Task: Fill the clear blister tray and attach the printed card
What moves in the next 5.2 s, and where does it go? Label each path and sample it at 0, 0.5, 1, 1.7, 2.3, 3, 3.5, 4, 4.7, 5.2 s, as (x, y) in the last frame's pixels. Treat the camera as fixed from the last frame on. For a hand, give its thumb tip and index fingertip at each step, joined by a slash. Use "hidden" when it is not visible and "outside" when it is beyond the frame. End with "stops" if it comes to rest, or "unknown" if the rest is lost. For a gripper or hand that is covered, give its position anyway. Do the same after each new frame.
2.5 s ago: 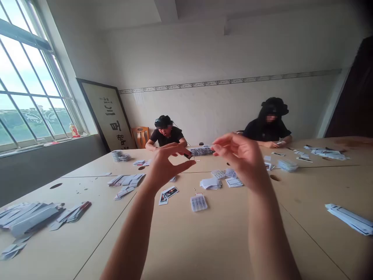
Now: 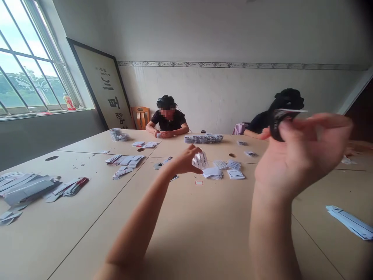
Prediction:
clear plastic blister tray: (200, 160) (195, 147) (198, 152) (196, 145) (203, 140) (188, 138) (196, 142) (200, 138) (192, 142) (199, 142)
small black printed card: (282, 122) (229, 112) (201, 118) (208, 129) (212, 133) (203, 123) (208, 126) (211, 121) (230, 116) (221, 138)
left hand: (203, 174)/(204, 155) (194, 162)/(202, 131) (192, 161)/(206, 129) (196, 147)/(204, 138) (194, 145)/(199, 140) (170, 133)/(179, 123) (198, 147)/(202, 132) (196, 142)/(201, 129) (195, 144)/(191, 129) (195, 142)/(194, 130)
right hand: (254, 130)/(243, 125) (221, 129)/(216, 122) (202, 140)/(210, 118) (204, 135)/(211, 126) (201, 136)/(212, 130) (198, 138)/(220, 123) (203, 135)/(226, 128) (209, 132)/(230, 123) (236, 124)/(240, 108) (225, 132)/(225, 130)

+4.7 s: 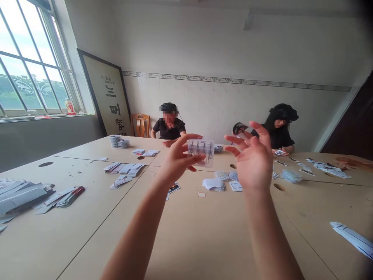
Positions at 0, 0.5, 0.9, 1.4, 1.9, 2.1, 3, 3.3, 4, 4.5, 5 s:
clear plastic blister tray: (201, 152) (210, 153) (210, 156) (211, 156) (212, 155) (210, 154) (204, 148) (207, 150) (218, 162) (223, 164) (223, 164)
small black printed card: (242, 130) (235, 151) (236, 152) (225, 153) (218, 158) (220, 158) (215, 155) (222, 153) (225, 156) (229, 157) (229, 157)
left hand: (206, 155)/(201, 140) (209, 153)/(206, 141) (211, 154)/(205, 142) (211, 150)/(207, 145) (227, 168)/(211, 146) (220, 163)/(208, 143) (210, 153)/(201, 137) (213, 154)/(204, 140) (219, 153)/(215, 149) (219, 152)/(218, 150) (219, 152)/(220, 149)
right hand: (250, 138)/(251, 123) (238, 145)/(238, 143) (237, 148)/(237, 143) (229, 150)/(222, 145) (217, 160)/(217, 157) (216, 162)/(213, 160) (215, 154)/(215, 154) (217, 152)/(215, 153) (224, 151)/(221, 155) (227, 150)/(224, 156) (228, 151)/(225, 157)

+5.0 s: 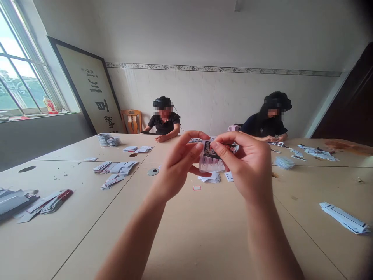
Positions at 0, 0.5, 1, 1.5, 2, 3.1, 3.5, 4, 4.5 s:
clear plastic blister tray: (212, 158) (212, 158) (211, 159) (211, 159) (210, 158) (202, 150) stops
small black printed card: (218, 149) (218, 150) (217, 150) (218, 149) (216, 149) (205, 142) stops
left hand: (205, 144)/(209, 141) (210, 145)/(210, 143) (211, 146)/(209, 143) (212, 145)/(210, 143) (211, 145)/(208, 142) (196, 138)/(192, 140) (197, 139)/(191, 141) (198, 140)/(192, 141) (193, 139)/(189, 140)
right hand: (217, 142)/(214, 149) (216, 143)/(213, 150) (217, 144)/(213, 150) (216, 143)/(212, 148) (213, 143)/(212, 148) (212, 137)/(219, 137) (214, 137)/(223, 138) (215, 136)/(224, 139) (215, 133)/(215, 135)

